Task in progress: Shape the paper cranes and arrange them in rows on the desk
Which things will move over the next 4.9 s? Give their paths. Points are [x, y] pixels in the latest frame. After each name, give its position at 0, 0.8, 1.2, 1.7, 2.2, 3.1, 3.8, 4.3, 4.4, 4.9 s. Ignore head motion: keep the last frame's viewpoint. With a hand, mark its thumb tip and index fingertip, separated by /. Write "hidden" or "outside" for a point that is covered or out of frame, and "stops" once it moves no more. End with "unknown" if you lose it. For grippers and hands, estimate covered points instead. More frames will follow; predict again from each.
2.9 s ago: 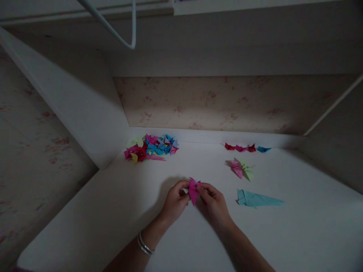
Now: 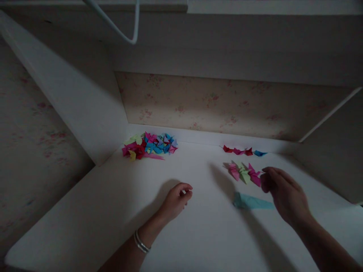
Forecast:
small pink origami piece: [172, 150] [172, 150] [172, 150] [172, 150] [172, 150] [172, 150] [172, 150] [174, 148] [175, 149] [193, 187]
left hand: [191, 193]/[192, 190] [192, 195]/[195, 192] [192, 194]/[194, 192] [192, 194]/[194, 192] [191, 194]/[194, 192] [192, 195]/[194, 192] [169, 153]/[171, 149] [171, 150]/[171, 151] [173, 151]/[173, 153] [188, 185]/[188, 190]

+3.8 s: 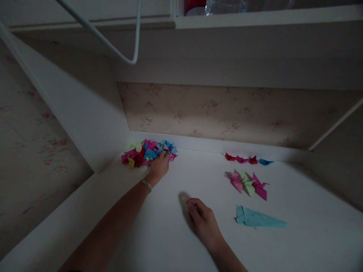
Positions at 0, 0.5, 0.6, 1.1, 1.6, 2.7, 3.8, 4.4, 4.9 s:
small pink origami piece: [172, 157] [173, 156] [174, 157] [189, 200] [188, 199] [190, 198] [191, 198] [214, 163] [231, 163]
left hand: [168, 161]/[170, 156] [169, 157]/[169, 159] [171, 159]/[171, 161] [184, 197]/[185, 202] [182, 196]/[185, 199] [183, 197]/[186, 199] [185, 196]/[187, 197] [209, 163]/[210, 165] [227, 163]/[227, 164]
right hand: [189, 202]/[185, 205] [190, 200]/[186, 204] [191, 199]/[187, 202] [196, 198]/[190, 200] [196, 198]/[193, 203] [198, 197]/[195, 204] [199, 197]/[194, 202] [198, 194]/[194, 196] [193, 194]/[188, 203]

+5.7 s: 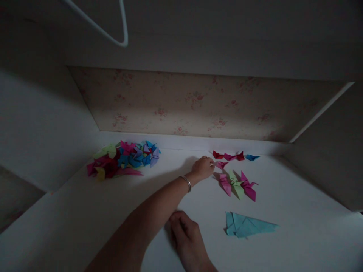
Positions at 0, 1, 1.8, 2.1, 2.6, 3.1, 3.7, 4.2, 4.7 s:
left hand: [214, 165]/[214, 165] [174, 232]/[179, 226] [173, 236]/[180, 231] [173, 237]/[179, 230] [173, 237]/[179, 228] [173, 235]/[179, 229] [168, 224]/[175, 230] [165, 217]/[173, 221] [170, 223]/[175, 229]
right hand: [172, 216]/[169, 227] [169, 236]/[162, 238] [169, 238]/[162, 242] [168, 240]/[160, 241] [169, 239]/[161, 241] [168, 239]/[162, 241] [166, 234]/[162, 242] [151, 172]/[150, 173] [143, 169]/[145, 169]

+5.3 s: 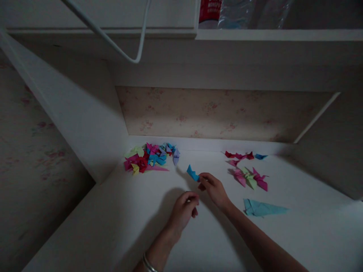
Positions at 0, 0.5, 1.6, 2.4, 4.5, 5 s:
small blue origami piece: [193, 175] [203, 201] [201, 196] [202, 196] hidden hidden
left hand: [197, 199]/[199, 199] [200, 198]/[199, 200] [197, 196]/[196, 199] [198, 196]/[196, 199] [197, 196]/[197, 205] [194, 195]/[194, 205]
right hand: [201, 177]/[198, 178] [214, 201]/[210, 203] [212, 198]/[210, 195] [212, 197]/[208, 198] unknown

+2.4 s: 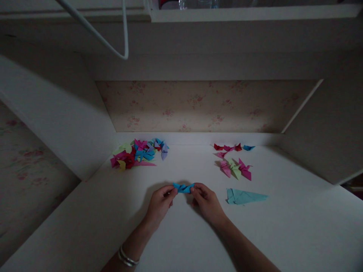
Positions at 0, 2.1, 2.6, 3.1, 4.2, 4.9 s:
small blue origami piece: [184, 188] hidden hidden [254, 148] stops
left hand: [178, 188]/[179, 191] [179, 188]/[180, 197] [177, 188]/[177, 198] [177, 189]/[177, 197] [181, 190]/[181, 198] [180, 198]/[185, 201]

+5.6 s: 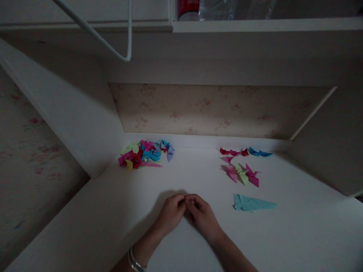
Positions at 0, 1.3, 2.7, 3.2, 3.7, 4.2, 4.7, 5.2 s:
lavender paper crane: [170, 153] [170, 153] [173, 156] [182, 192] [185, 194] [188, 198] [187, 202] [191, 191]
left hand: [188, 201]/[191, 205] [188, 201]/[191, 206] [172, 154]/[173, 154] [182, 189]/[181, 191] [184, 192]/[184, 195] [187, 197]/[186, 200] [187, 199]/[188, 198] [181, 190]/[182, 191]
right hand: [187, 200]/[183, 203] [187, 200]/[184, 203] [185, 200]/[183, 204] [197, 189]/[188, 187] [188, 201]/[184, 193] [198, 192]/[190, 186] [193, 203]/[191, 200] [197, 198]/[193, 195]

